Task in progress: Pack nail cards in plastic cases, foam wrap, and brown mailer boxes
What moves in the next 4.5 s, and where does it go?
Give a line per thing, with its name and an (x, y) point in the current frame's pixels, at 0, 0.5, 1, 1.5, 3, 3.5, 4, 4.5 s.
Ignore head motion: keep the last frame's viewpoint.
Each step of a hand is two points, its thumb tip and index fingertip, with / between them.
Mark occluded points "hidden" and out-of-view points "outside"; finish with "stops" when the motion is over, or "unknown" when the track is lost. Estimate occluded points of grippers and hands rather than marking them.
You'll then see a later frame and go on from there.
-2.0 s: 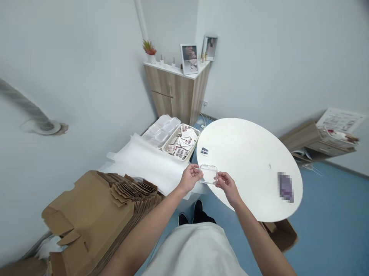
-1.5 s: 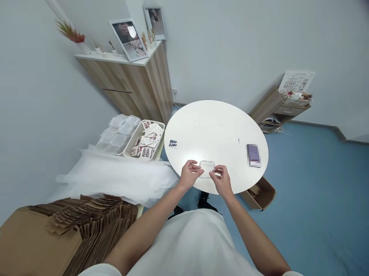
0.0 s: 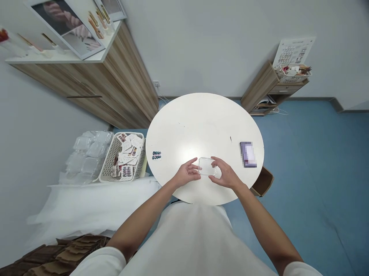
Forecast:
clear plastic hinged case: (207, 166) (210, 171) (214, 174) (213, 168) (205, 171) stops
left hand: (201, 177)/(198, 159) (207, 184)/(205, 160) (213, 188)/(210, 163) (208, 176)/(206, 165) (200, 180)/(200, 173) (201, 181)/(202, 177) (203, 183)/(201, 172) (175, 176)/(175, 170)
right hand: (211, 178)/(211, 167) (215, 183)/(214, 172) (220, 187)/(221, 176) (220, 181)/(219, 169) (214, 178)/(211, 169) (213, 179)/(210, 170) (211, 178)/(212, 169) (197, 174)/(201, 162)

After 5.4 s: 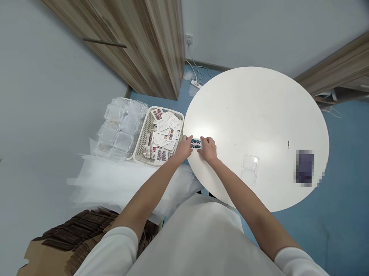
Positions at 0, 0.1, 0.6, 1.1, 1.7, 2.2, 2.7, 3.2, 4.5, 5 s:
clear plastic hinged case: (249, 172) (249, 172) (249, 172) (249, 172) (249, 172) (249, 172) (249, 172) (250, 173) (279, 194) (284, 199)
white card of dark blue nails: (196, 143) (195, 143) (197, 145) (223, 162) (253, 186) (248, 177) (248, 176) (248, 176) (277, 198) (281, 203)
left hand: (190, 150)/(193, 137) (190, 150)/(193, 138) (192, 152)/(194, 138) (216, 169)/(218, 153) (246, 193)/(247, 177) (241, 183)/(243, 169) (240, 182)/(243, 168) (242, 181)/(239, 168) (269, 196)/(261, 185) (271, 200)/(263, 188)
right hand: (199, 150)/(200, 138) (199, 150)/(201, 138) (201, 151)/(202, 139) (225, 171)/(229, 155) (254, 194)/(256, 179) (250, 185)/(251, 172) (249, 184)/(250, 171) (253, 184)/(254, 170) (294, 192)/(277, 185) (294, 193)/(286, 182)

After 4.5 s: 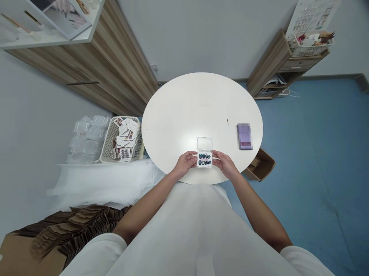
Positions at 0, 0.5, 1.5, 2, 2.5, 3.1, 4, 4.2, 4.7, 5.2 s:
clear plastic hinged case: (205, 156) (206, 158) (206, 158) (208, 158) (209, 159) (218, 157) (181, 153) (164, 150) (152, 142) (152, 141)
white card of dark blue nails: (205, 159) (205, 162) (206, 158) (208, 158) (209, 159) (217, 157) (182, 153) (164, 151) (153, 142) (152, 141)
left hand: (198, 159)/(197, 155) (198, 161)/(198, 157) (198, 157)/(198, 153) (206, 163)/(205, 160) (207, 163)/(205, 161) (214, 167)/(208, 153) (180, 162)/(176, 150) (165, 159)/(160, 148) (153, 150)/(150, 141) (154, 150)/(150, 142)
right hand: (218, 152)/(211, 152) (214, 152)/(212, 147) (214, 162)/(213, 155) (214, 162)/(214, 156) (214, 162)/(216, 157) (222, 162)/(225, 150) (187, 161)/(188, 146) (170, 157)/(171, 143) (156, 150)/(159, 137) (154, 148)/(160, 140)

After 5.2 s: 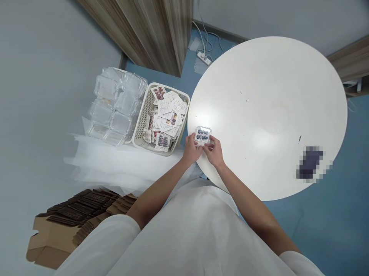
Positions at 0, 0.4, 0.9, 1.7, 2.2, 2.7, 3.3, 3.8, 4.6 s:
white foam wrap sheet: hidden hidden hidden hidden hidden (145, 151) (145, 151) (140, 158) (146, 164)
left hand: (201, 147)/(195, 133) (200, 142)/(196, 128) (201, 143)/(195, 127) (204, 166)/(199, 156) (211, 201)/(202, 187) (189, 211)/(183, 197) (172, 196)/(165, 184) (162, 191)/(159, 184) (159, 202)/(161, 193)
right hand: (204, 146)/(210, 136) (204, 142)/(210, 131) (204, 143)/(211, 130) (232, 177)/(229, 168) (233, 189)/(229, 183) (206, 194)/(203, 186) (167, 176)/(166, 169) (170, 205)/(168, 200) (165, 175)/(169, 175)

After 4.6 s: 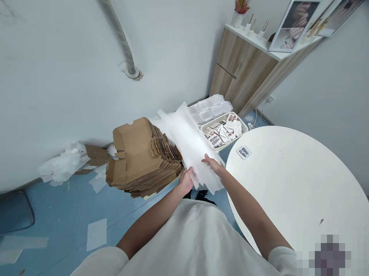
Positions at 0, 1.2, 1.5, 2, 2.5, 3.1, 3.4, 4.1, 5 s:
clear plastic hinged case: (244, 153) (244, 153) (244, 153) (244, 153) (244, 153) (244, 153) (244, 153) (259, 161) (313, 231)
white card of dark blue nails: (244, 153) (244, 153) (244, 153) (244, 153) (244, 153) (244, 153) (244, 153) (257, 162) (302, 225)
white foam wrap sheet: (191, 146) (199, 144) (233, 151) (273, 205) (267, 202) (271, 201) stops
right hand: (206, 157)/(203, 162) (224, 152)/(221, 144) (261, 173)/(254, 163) (293, 236)/(294, 224) (279, 231)/(280, 223) (277, 224)/(276, 217) (267, 195)/(268, 189) (253, 173)/(254, 166) (276, 230)/(276, 218)

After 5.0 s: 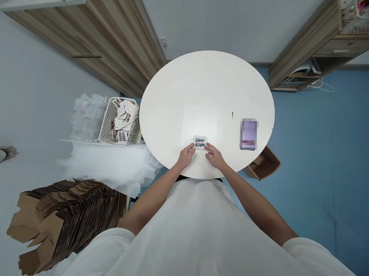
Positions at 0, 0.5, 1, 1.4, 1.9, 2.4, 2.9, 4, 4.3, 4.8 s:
clear plastic hinged case: (200, 143) (190, 153) (190, 153) (190, 153) (190, 153) (186, 159) stops
white card of dark blue nails: (200, 143) (193, 152) (193, 152) (193, 152) (193, 152) (190, 157) (189, 159) hidden hidden hidden
white foam wrap sheet: (200, 133) (200, 133) (197, 143) (197, 143) (198, 138) (199, 139) (199, 139) (196, 145) stops
left hand: (194, 149)/(194, 144) (189, 163)/(191, 153) (184, 162)/(187, 162) (185, 157)/(187, 158) (184, 155)/(185, 156) (186, 156)/(193, 156) (192, 162)/(194, 155) (182, 152)/(183, 152) (181, 151)/(180, 153) (180, 148)/(178, 144)
right hand: (207, 155)/(203, 147) (204, 165)/(203, 160) (200, 166)/(201, 168) (215, 168)/(214, 162) (211, 157)/(211, 162) (208, 158)/(202, 158) (200, 163)/(200, 158) (202, 150)/(203, 150) (206, 148)/(206, 147) (210, 152)/(212, 146)

